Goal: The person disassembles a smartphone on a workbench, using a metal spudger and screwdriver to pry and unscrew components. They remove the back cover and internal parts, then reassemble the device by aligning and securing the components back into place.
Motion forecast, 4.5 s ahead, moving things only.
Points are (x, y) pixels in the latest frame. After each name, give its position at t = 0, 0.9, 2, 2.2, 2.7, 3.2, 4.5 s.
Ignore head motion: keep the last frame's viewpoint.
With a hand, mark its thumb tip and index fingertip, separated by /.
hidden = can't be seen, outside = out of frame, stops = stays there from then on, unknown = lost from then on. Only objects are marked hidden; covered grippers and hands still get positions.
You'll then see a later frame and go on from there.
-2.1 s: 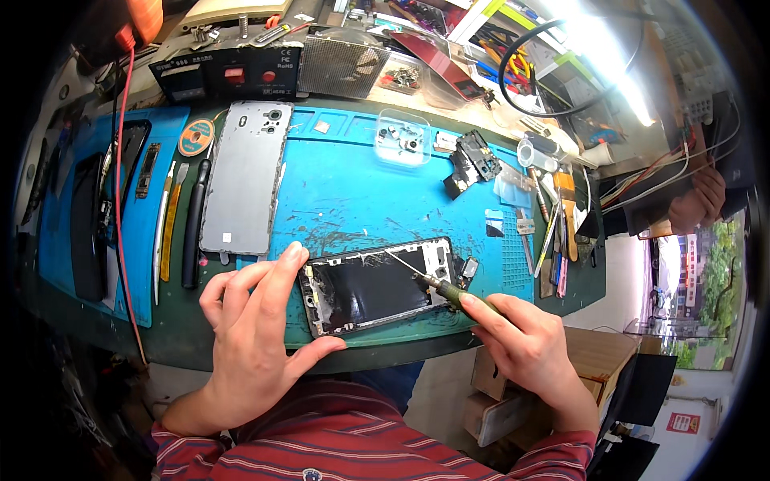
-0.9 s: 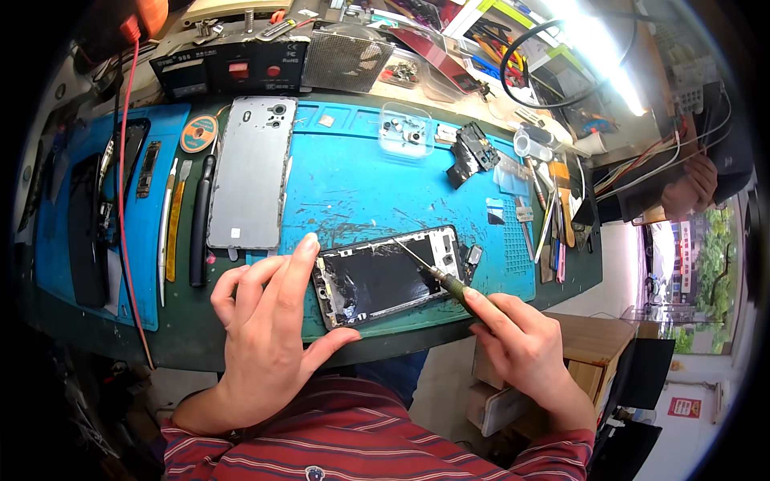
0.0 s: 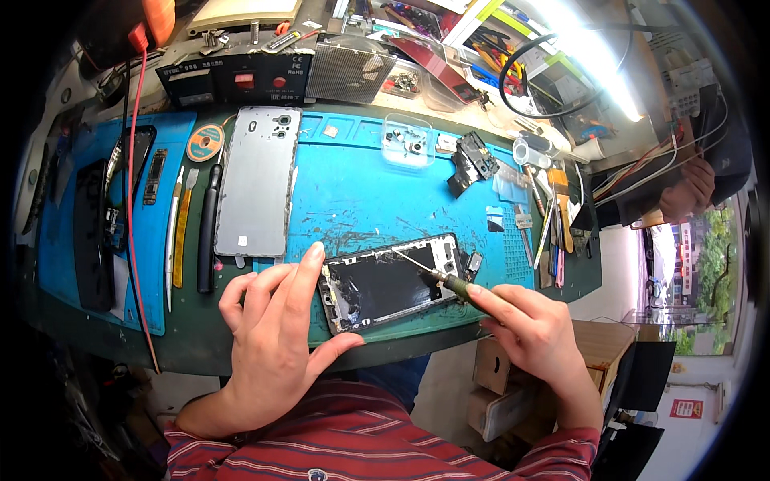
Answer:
green rotary tool with metal tip: (458, 286) (458, 277) (446, 402) (525, 357) (477, 283) (460, 280) (457, 290)
left hand: (348, 347)/(313, 249) (352, 346)/(313, 249) (329, 391)/(331, 402) (296, 384)/(292, 399) (377, 371)/(381, 320) (356, 345)/(322, 244) (355, 345)/(328, 249)
right hand: (492, 322)/(471, 289) (490, 307)/(470, 279) (479, 419)/(463, 398) (521, 384)/(521, 353) (507, 308)/(494, 283) (491, 306)/(475, 281) (483, 324)/(469, 293)

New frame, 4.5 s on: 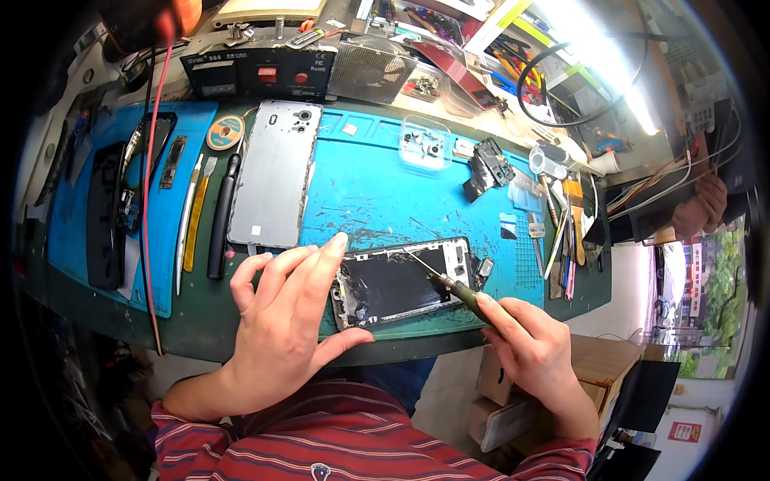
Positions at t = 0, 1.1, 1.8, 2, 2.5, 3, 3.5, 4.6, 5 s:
smartphone frame with black center: (402, 283) (402, 284) (401, 283) (401, 283) (402, 283) (401, 283) (400, 280) (415, 285) (420, 296)
green rotary tool with metal tip: (466, 295) (461, 297) (450, 293) (461, 289) (463, 276) (457, 279) (454, 346) (508, 294) (493, 293)
right hand: (490, 330)/(478, 298) (488, 336)/(476, 300) (483, 330)/(466, 296) (491, 325)/(474, 291) (499, 304)/(478, 274) (496, 306)/(472, 276) (486, 359)/(467, 336) (511, 334)/(522, 299) (504, 336)/(513, 298)

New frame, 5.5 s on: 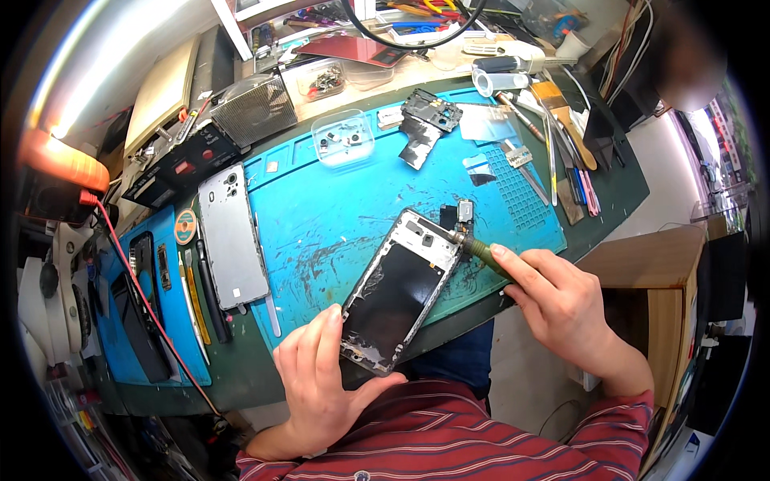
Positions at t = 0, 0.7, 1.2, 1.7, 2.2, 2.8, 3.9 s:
green rotary tool with metal tip: (481, 250) (468, 271) (468, 276) (468, 275) (471, 268) (477, 261) (450, 394)
right hand: (516, 292)/(496, 250) (512, 306)/(483, 270) (515, 312)/(482, 278) (516, 309)/(483, 274) (510, 308)/(487, 268) (511, 306)/(492, 264) (509, 387)/(471, 383)

